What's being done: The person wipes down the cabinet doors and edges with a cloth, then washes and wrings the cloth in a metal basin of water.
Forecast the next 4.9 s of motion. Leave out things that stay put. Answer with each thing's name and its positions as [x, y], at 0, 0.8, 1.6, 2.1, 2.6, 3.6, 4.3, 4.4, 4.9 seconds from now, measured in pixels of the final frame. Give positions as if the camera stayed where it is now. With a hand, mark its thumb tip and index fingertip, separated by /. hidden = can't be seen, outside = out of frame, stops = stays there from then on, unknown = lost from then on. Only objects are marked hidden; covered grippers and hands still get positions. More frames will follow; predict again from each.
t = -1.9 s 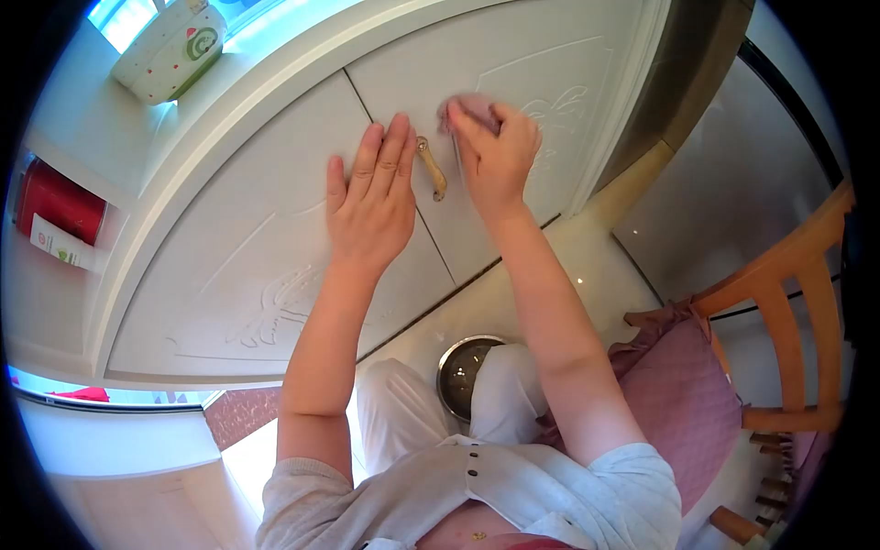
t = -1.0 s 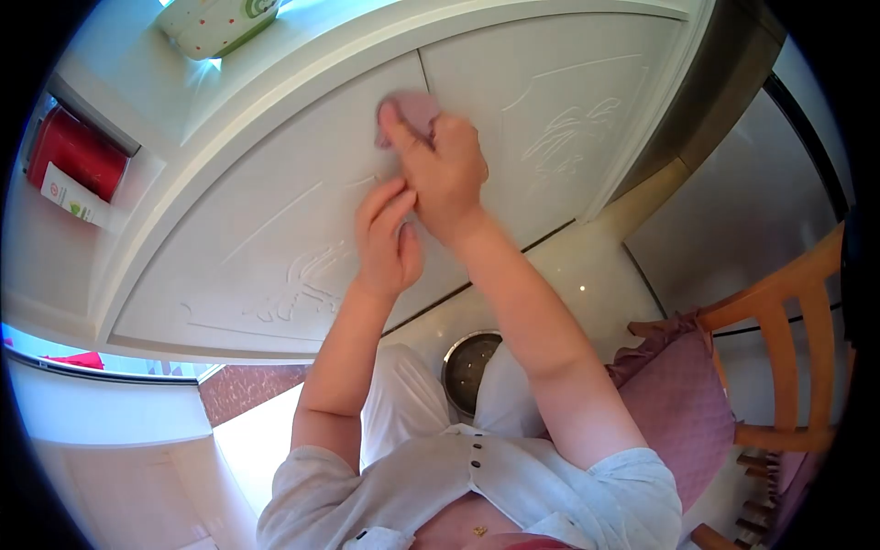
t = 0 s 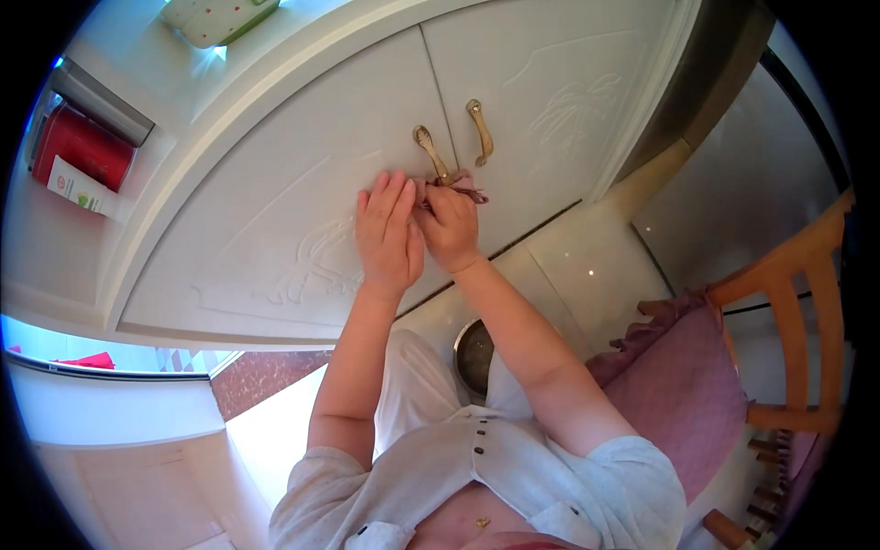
small mauve cleaning cloth: [451, 188] [471, 173] [469, 162] [469, 166] [521, 123] [513, 145] [506, 144] [503, 156] [504, 153]
left hand: [405, 222]/[409, 184] [422, 215]/[425, 175] [426, 215]/[430, 176] [430, 216]/[432, 178] [446, 209]/[427, 170] unknown
right hand: [413, 210]/[411, 201] [459, 176]/[459, 177] [466, 176]/[467, 157] [463, 180]/[462, 157] [516, 146]/[522, 122] [499, 152]/[501, 133] [492, 150]/[495, 139] [485, 160]/[491, 150] [494, 161]/[490, 151]

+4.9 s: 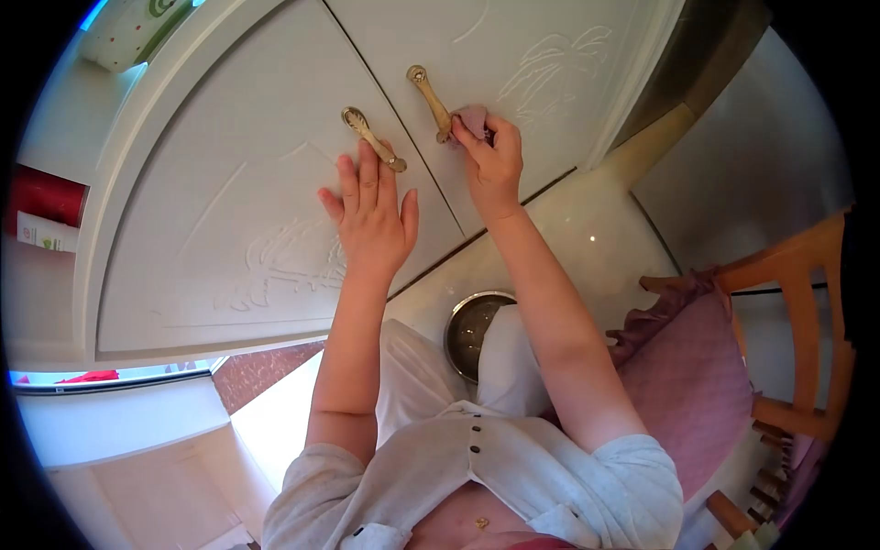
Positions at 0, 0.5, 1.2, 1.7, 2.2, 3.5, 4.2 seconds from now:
small mauve cleaning cloth: [470, 124] [472, 119] [478, 113] [417, 87] [418, 121] [411, 119] [424, 136]
right hand: [459, 133]/[451, 123] [454, 129]/[450, 117] [474, 124]/[472, 109] [405, 109]/[406, 93] [403, 132]/[405, 125] [366, 173]/[398, 112] [401, 180]/[406, 141]

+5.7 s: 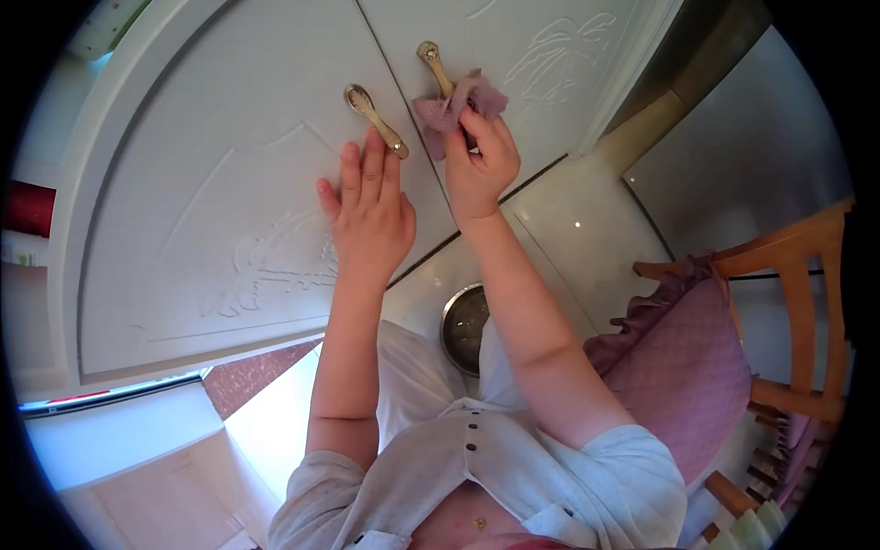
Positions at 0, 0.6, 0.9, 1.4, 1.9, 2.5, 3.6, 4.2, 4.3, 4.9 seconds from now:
small mauve cleaning cloth: [457, 110] [468, 121] [455, 153] [462, 163] [434, 153] [446, 141] [481, 103] [471, 108] [474, 102] [486, 103]
right hand: [445, 125]/[454, 112] [460, 139]/[470, 116] [444, 173]/[449, 151] [450, 177]/[455, 152] [418, 176]/[417, 146] [433, 163]/[428, 137] [470, 123]/[471, 99] [462, 125]/[462, 92] [463, 120]/[456, 86] [477, 125]/[468, 99]

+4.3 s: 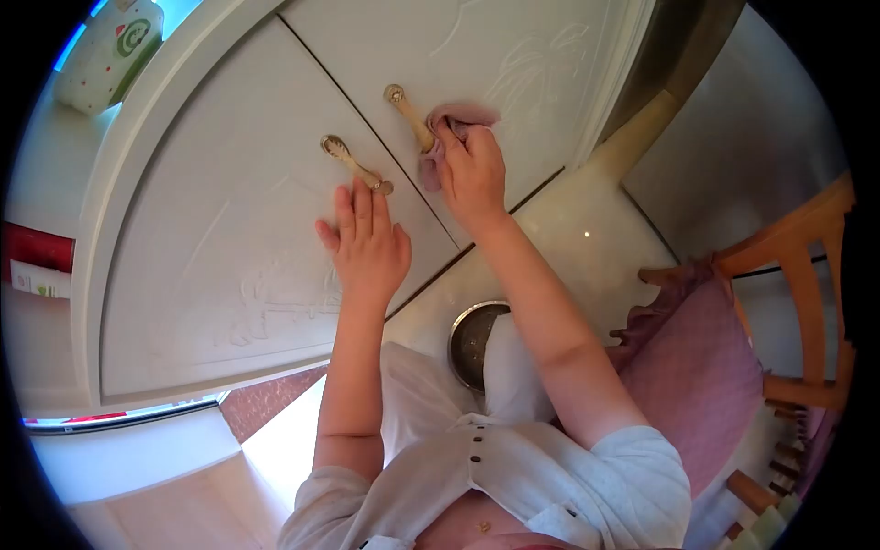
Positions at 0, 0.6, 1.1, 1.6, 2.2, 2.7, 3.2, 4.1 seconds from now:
small mauve cleaning cloth: [451, 133] [464, 132] [466, 135] [470, 62] [515, 65] [493, 92] [466, 133] [464, 93]
right hand: [442, 151]/[431, 120] [458, 153]/[446, 130] [459, 158]/[450, 136] [461, 70]/[459, 46] [500, 71]/[506, 43] [479, 85]/[482, 54] [457, 151]/[451, 127] [452, 117]/[458, 90]

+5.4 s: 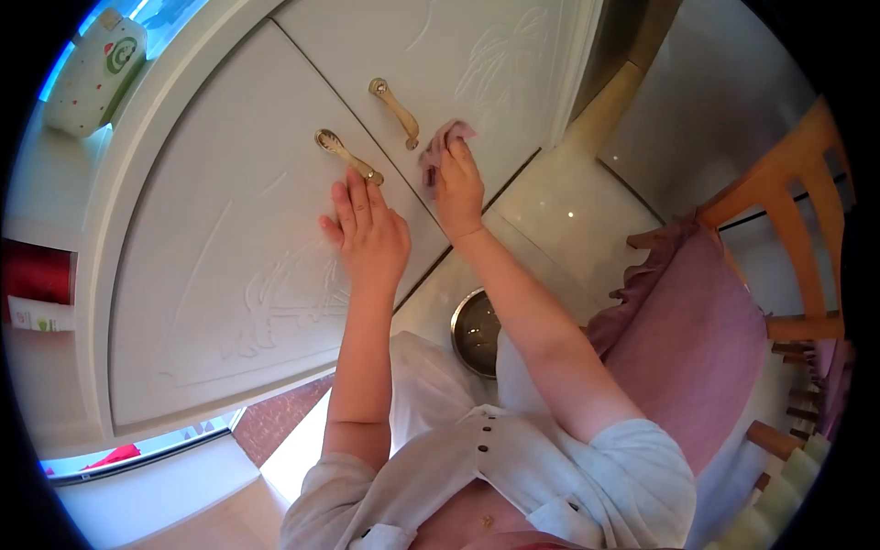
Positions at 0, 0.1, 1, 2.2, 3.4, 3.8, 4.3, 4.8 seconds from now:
small mauve cleaning cloth: [443, 147] [430, 145] [408, 170] [417, 193] [387, 207] [429, 175] [432, 173] [435, 198]
left hand: [390, 213]/[363, 176] [387, 213]/[362, 177] [395, 236]/[386, 196] [407, 233]/[396, 198] [425, 257]/[397, 227] [450, 253]/[432, 217] [429, 253]/[418, 219] [426, 249]/[425, 218]
right hand: [438, 160]/[436, 150] [420, 166]/[419, 153] [399, 184]/[399, 173] [408, 189]/[417, 199] [389, 213]/[385, 209] [422, 189]/[424, 178] [431, 182]/[432, 166] [438, 195]/[436, 182]

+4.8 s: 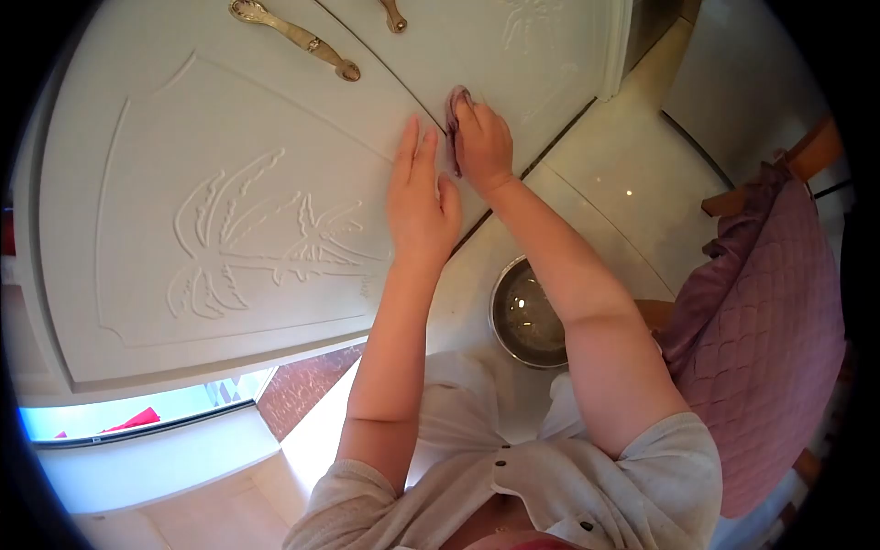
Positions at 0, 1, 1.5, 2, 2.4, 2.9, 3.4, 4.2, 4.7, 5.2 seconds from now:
small mauve cleaning cloth: [457, 117] [388, 162] [343, 157] [332, 125] [310, 94] [270, 172] [447, 151] [456, 110] [456, 103] [472, 112]
left hand: [439, 176]/[434, 128] [350, 185]/[367, 171] [335, 199]/[348, 188] [312, 212]/[327, 210] [302, 211]/[315, 213] [269, 232]/[281, 232] [291, 215]/[305, 205] [403, 165]/[414, 145] stops
right hand: [461, 114]/[456, 95] [375, 168]/[354, 159] [346, 167]/[323, 157] [338, 132]/[315, 112] [314, 110]/[316, 62] [268, 196]/[233, 190] [446, 154]/[444, 129] [460, 118]/[451, 89] [462, 116]/[451, 95] [466, 127]/[465, 98]

